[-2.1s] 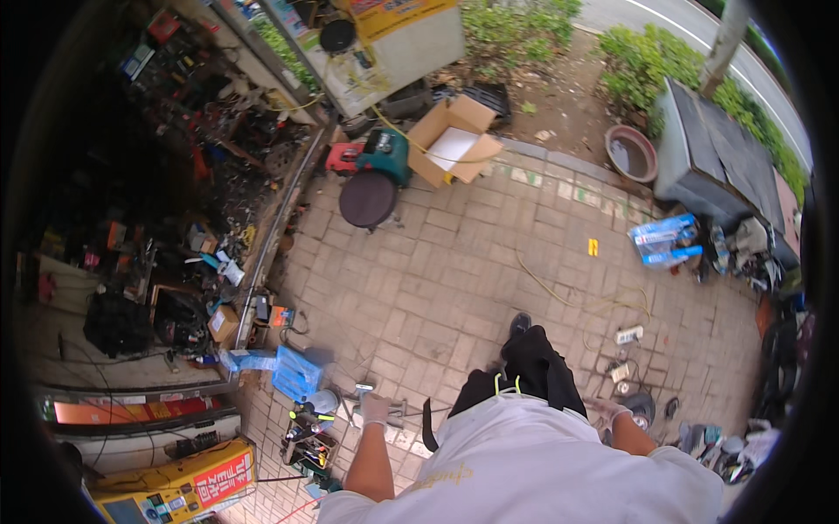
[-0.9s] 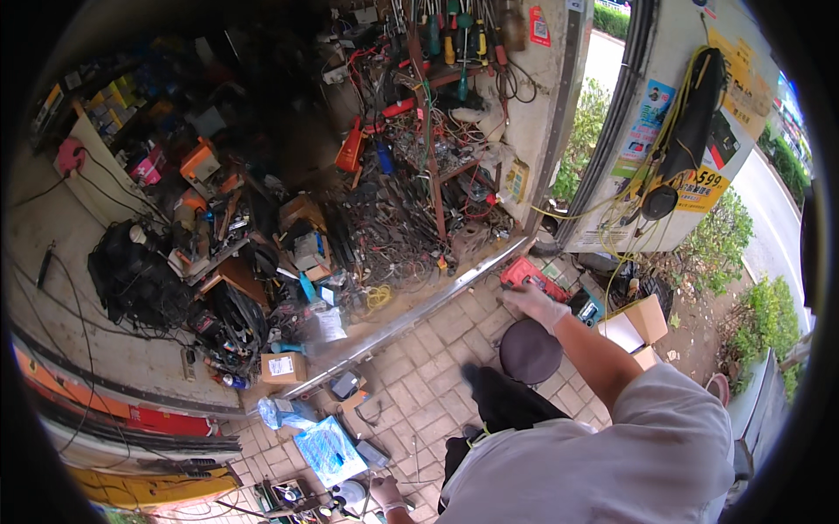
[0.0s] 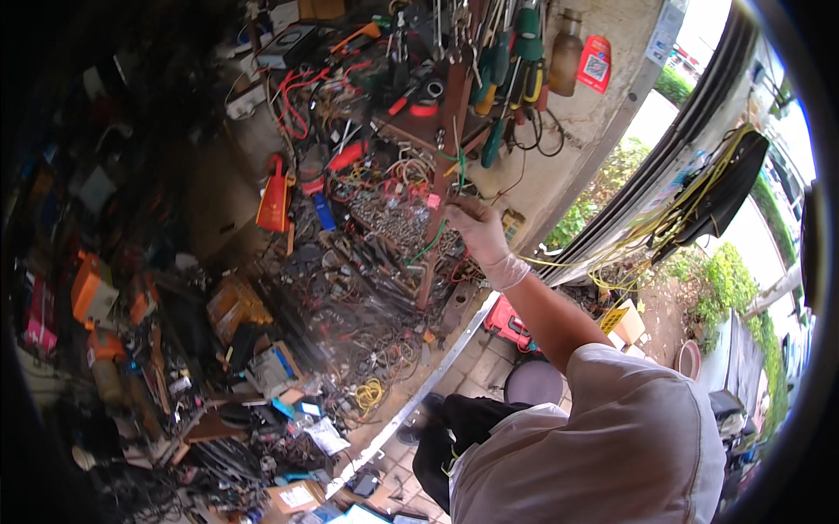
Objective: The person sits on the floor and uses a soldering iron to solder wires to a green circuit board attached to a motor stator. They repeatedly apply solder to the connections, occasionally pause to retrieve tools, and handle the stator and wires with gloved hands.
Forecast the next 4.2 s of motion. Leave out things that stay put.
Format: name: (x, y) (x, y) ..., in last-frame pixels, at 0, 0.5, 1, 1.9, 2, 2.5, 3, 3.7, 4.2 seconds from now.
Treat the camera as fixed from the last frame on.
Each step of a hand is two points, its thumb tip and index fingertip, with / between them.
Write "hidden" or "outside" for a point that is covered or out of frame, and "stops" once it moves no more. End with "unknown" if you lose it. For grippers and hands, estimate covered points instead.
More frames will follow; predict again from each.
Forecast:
left hand: (399, 482)/(399, 486) (386, 476)/(387, 480) (381, 492)/(384, 496) (376, 500)/(382, 504) (373, 494)/(379, 499) (372, 493)/(380, 497) (398, 518)/(407, 520) (465, 519)/(461, 510) outside
right hand: (447, 207)/(444, 201) (458, 125)/(470, 125) (454, 138)/(465, 138) (453, 154)/(458, 150) (456, 144)/(461, 141) (446, 120)/(463, 121) (446, 117)/(459, 121) (462, 514)/(462, 509) outside

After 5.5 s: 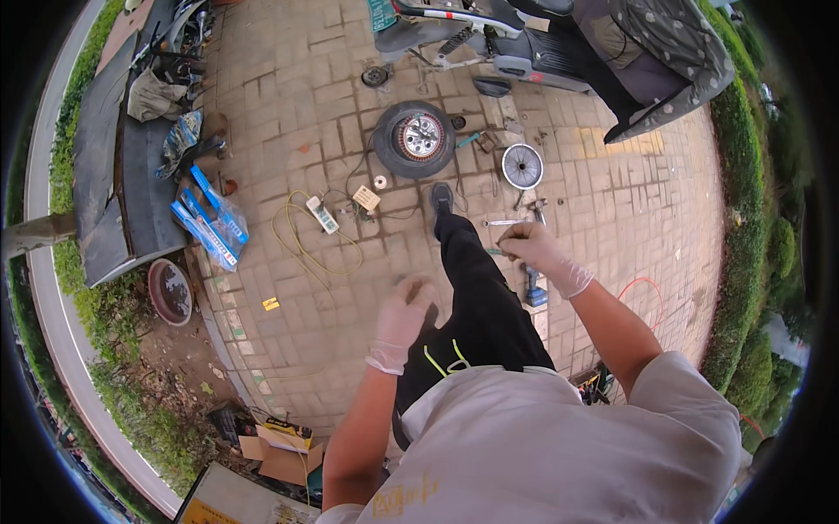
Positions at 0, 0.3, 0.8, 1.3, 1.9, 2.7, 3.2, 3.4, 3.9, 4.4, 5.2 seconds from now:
left hand: (429, 287)/(428, 283) (389, 208)/(391, 211) (406, 149)/(398, 147) (408, 146)/(402, 142) stops
right hand: (502, 243)/(500, 245) (456, 124)/(459, 128) (415, 111)/(418, 112) (418, 111)/(421, 112) (430, 100)/(434, 101) (434, 100)/(439, 99) (440, 102)/(445, 101) (442, 103)/(447, 102) (437, 110)/(441, 111) (437, 104)/(441, 102) (432, 104)/(435, 101)

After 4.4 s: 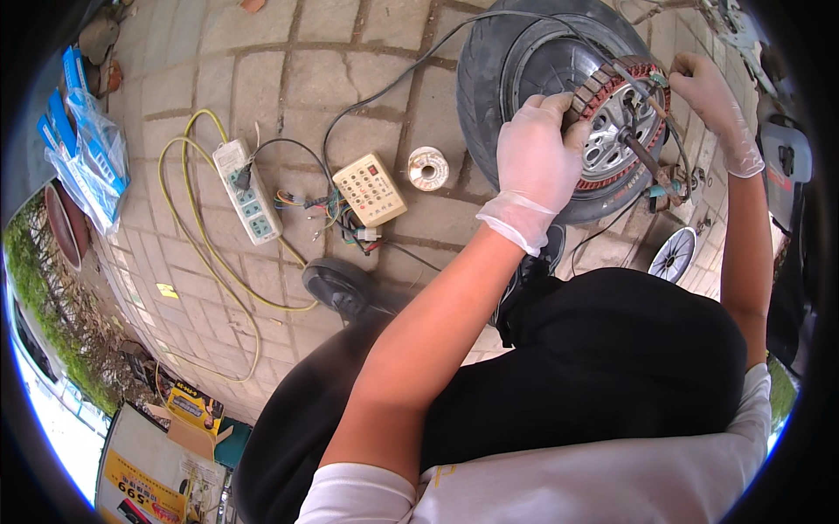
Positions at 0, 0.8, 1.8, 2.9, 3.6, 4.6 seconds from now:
left hand: (583, 129)/(567, 104) (583, 129)/(569, 105) (585, 129)/(570, 106) (585, 129)/(569, 104) (514, 171)/(509, 160) (392, 222)/(372, 175)
right hand: (676, 76)/(680, 79) (674, 70)/(679, 70) (673, 64)/(673, 54) (681, 51)/(680, 50) (695, 303)/(698, 298) (633, 292)/(635, 283)

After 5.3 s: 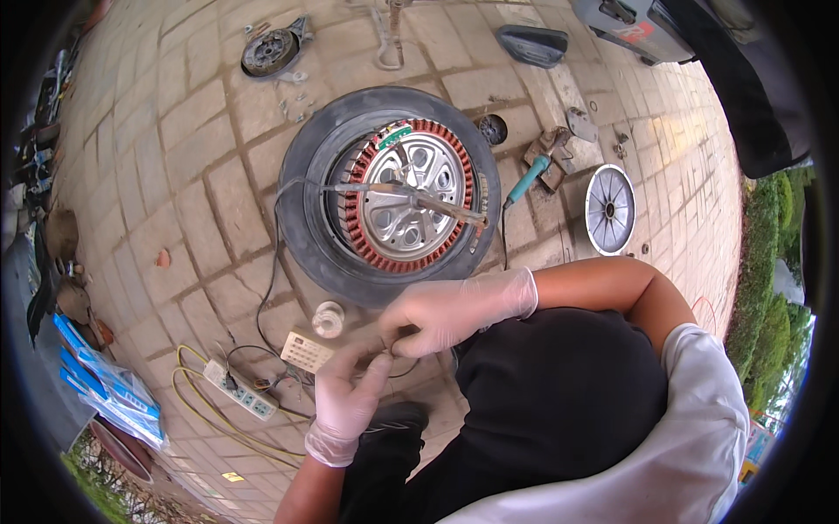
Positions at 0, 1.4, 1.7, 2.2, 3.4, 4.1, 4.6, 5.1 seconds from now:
soldering iron with teal handle: (539, 166) (539, 166) (539, 166) (539, 166) (539, 166) (539, 166) (529, 172) (534, 189)
left hand: (383, 359)/(381, 345) (351, 349)/(351, 345) (380, 361)/(377, 358) (386, 371)/(379, 370) (344, 374)/(328, 360) (409, 326)/(417, 318) (364, 377)/(372, 371) (338, 423)/(341, 410)
right hand: (404, 353)/(403, 350) (375, 341)/(374, 336) (392, 350)/(388, 348) (391, 360)/(396, 355) (409, 347)/(414, 348) (557, 200)/(545, 216) (536, 152)/(525, 160) (525, 195)/(532, 197)

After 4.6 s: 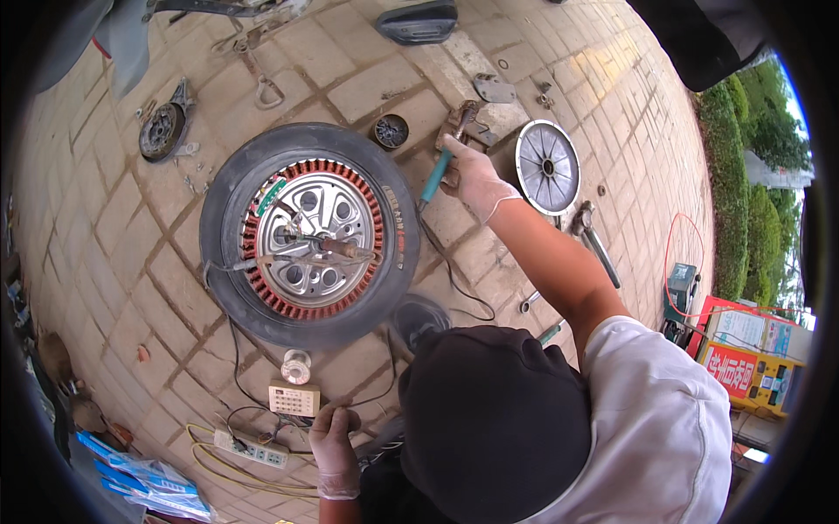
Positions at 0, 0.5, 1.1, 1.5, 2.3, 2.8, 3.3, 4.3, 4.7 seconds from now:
soldering iron with teal handle: (444, 160) (450, 181) (442, 167) (447, 164) (461, 184) (451, 160) (442, 153) (442, 149) (442, 164)
left hand: (342, 412)/(348, 403) (332, 460)/(334, 447) (335, 454)/(337, 441) (336, 456)/(338, 443) (330, 462)/(340, 452) (319, 464)/(328, 453) (319, 461)/(328, 450) (325, 465)/(332, 453) (326, 466)/(332, 454)
right hand: (447, 136)/(439, 147) (443, 189)/(454, 186) (421, 160)/(435, 168) (433, 150)/(436, 163) (460, 181)/(456, 178) (444, 173)/(454, 153) (435, 163)/(445, 151) (436, 160)/(448, 144) (439, 156)/(443, 166)

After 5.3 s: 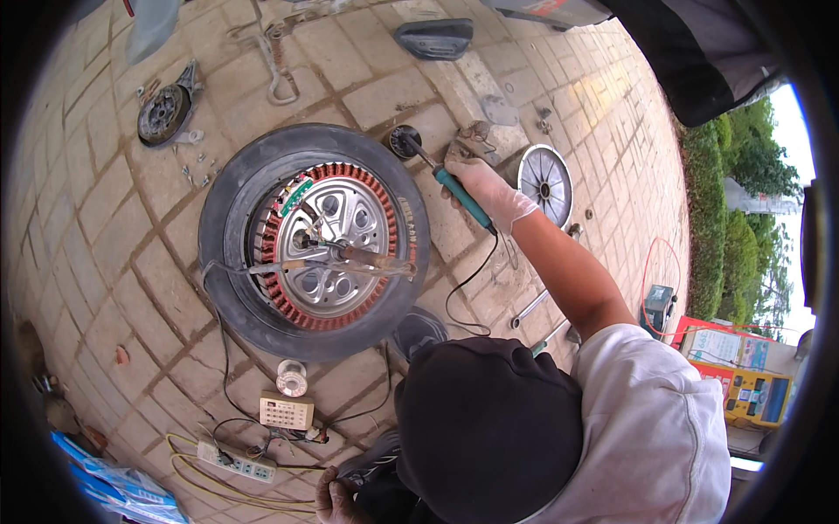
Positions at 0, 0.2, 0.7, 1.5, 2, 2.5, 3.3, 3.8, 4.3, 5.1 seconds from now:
soldering iron with teal handle: (443, 176) (445, 179) (445, 174) (447, 175) (441, 182) (440, 182) (439, 178) (445, 188) (483, 217) (479, 211)
left hand: (333, 482)/(334, 470) (334, 482)/(334, 470) (337, 484)/(337, 471) (366, 484)/(341, 472) (340, 484)/(335, 471) (333, 483)/(333, 469) (337, 483)/(335, 470) (340, 482)/(335, 469) (335, 478)/(331, 464) (331, 476)/(330, 462)
right hand: (448, 166)/(441, 183) (440, 171)/(445, 178) (439, 185)/(454, 169) (451, 161)/(442, 180) (440, 169)/(440, 189) (438, 170)/(441, 191) (432, 183)/(440, 174) (446, 182)/(445, 192) (495, 207)/(469, 220) (481, 221)/(468, 208)

